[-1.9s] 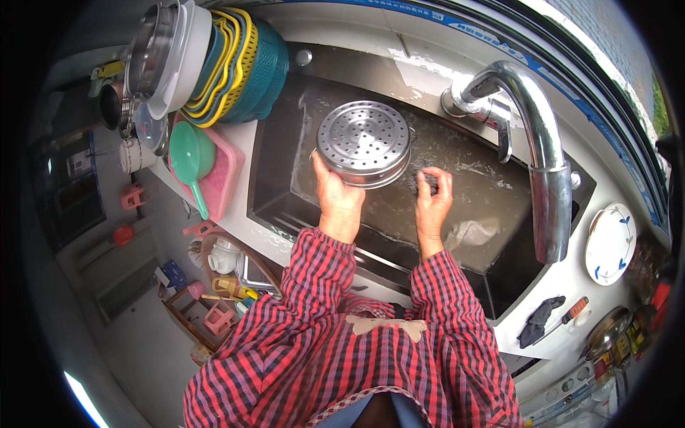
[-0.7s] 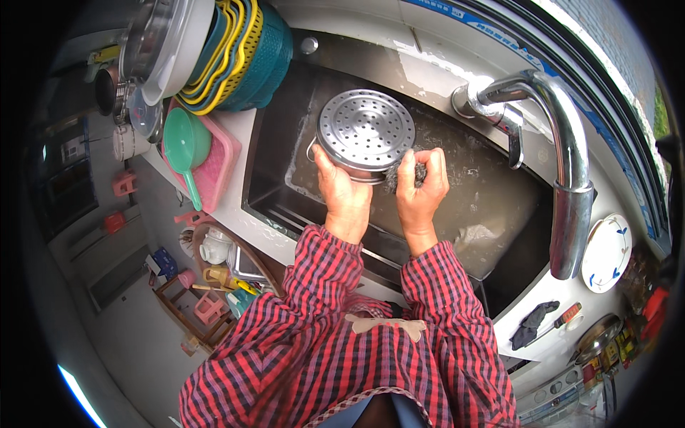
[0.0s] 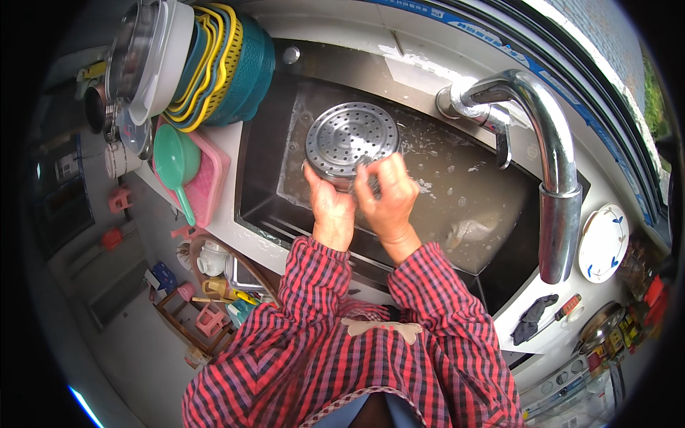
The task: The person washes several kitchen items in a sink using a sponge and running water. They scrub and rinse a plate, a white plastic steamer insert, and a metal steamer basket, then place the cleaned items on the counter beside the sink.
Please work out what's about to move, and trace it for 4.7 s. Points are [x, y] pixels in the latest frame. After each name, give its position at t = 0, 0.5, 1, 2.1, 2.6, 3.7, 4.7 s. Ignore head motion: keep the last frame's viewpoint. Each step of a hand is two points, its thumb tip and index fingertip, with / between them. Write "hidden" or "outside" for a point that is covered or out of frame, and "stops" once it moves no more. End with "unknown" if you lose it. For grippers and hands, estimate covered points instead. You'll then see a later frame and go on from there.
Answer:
perforated metal steamer basket: [352, 144] [365, 188] [367, 207] [398, 206] [377, 188] [384, 183] [381, 191]
steel wool scrubber: [369, 177] [430, 186] [378, 175] [423, 161] [398, 177] [384, 193] [414, 167]
left hand: [310, 159]/[325, 144] [337, 175]/[342, 186] [355, 189]/[359, 196] [334, 202]/[357, 213] [358, 185]/[355, 200] [366, 193]/[355, 205] [360, 195]/[363, 192]
right hand: [373, 153]/[384, 158] [428, 177]/[430, 173] [382, 156]/[389, 156] [427, 138]/[421, 152] [424, 149]/[430, 151] [401, 190]/[402, 180] [417, 156]/[414, 153]

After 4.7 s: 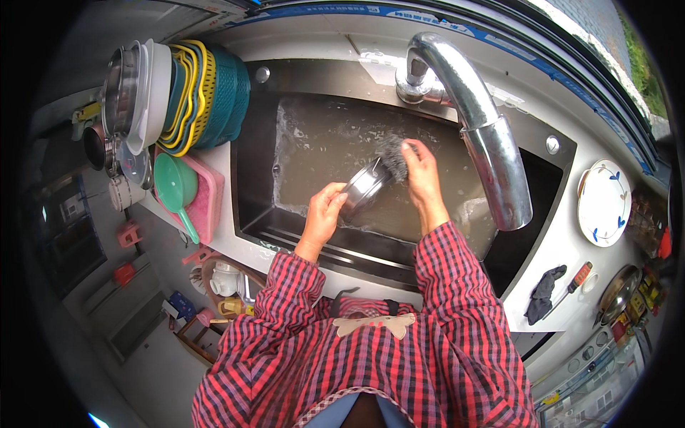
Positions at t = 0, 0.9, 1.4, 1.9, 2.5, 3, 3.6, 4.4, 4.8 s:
perforated metal steamer basket: [366, 187] [357, 191] [337, 182] [329, 167] [322, 173] [334, 163] [387, 204] [358, 183] [357, 192]
steel wool scrubber: [395, 159] [392, 160] [453, 160] [396, 179] [360, 170] [346, 185] [431, 189] [401, 172] [360, 210]
left hand: [346, 194]/[349, 191] [317, 187]/[325, 206] [282, 180]/[301, 188] [273, 175]/[295, 159] [278, 181]/[298, 168] [292, 177]/[311, 168] [371, 225]/[359, 225] [332, 187]/[329, 167] [326, 183]/[327, 170]
right hand: [396, 148]/[393, 147] [386, 153]/[389, 153] [438, 161]/[442, 155] [395, 175]/[396, 170] [372, 173]/[365, 164] [364, 193]/[361, 183] [421, 179]/[417, 181] [400, 180]/[403, 164] [366, 214]/[357, 211]

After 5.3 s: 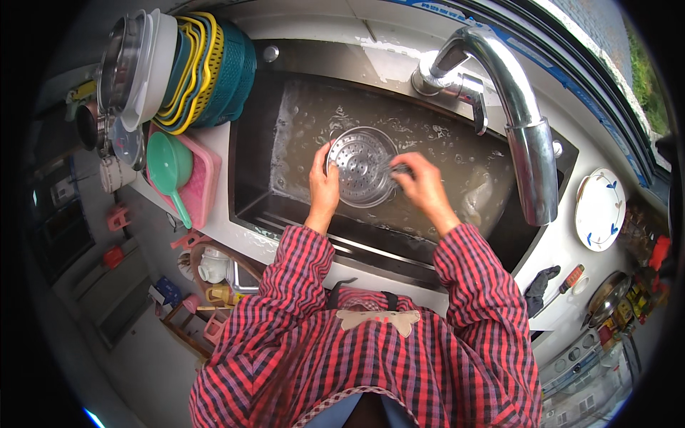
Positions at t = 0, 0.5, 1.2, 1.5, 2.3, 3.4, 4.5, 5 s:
perforated metal steamer basket: [363, 167] [389, 150] [306, 151] [126, 53] [155, 32] outside hidden hidden
steel wool scrubber: [399, 170] [469, 201] [492, 223] [477, 224] [464, 221] [448, 170] hidden hidden
yellow plastic packet: [242, 299] [242, 299] [242, 299] [242, 299] [242, 299] [242, 299] [255, 294] [261, 305]
left hand: [335, 165]/[333, 145] [365, 159]/[381, 136] [263, 160]/[252, 133] [96, 113]/[107, 101] [126, 73]/[133, 78] [336, 315]/[343, 316] [273, 286]/[277, 281] [283, 295]/[285, 290]
right hand: [397, 181]/[397, 170] [465, 201]/[469, 190] [488, 217]/[494, 210] [478, 219]/[483, 212] [465, 216]/[471, 210] [442, 167]/[436, 157] [313, 242]/[308, 224] [297, 246]/[297, 231]

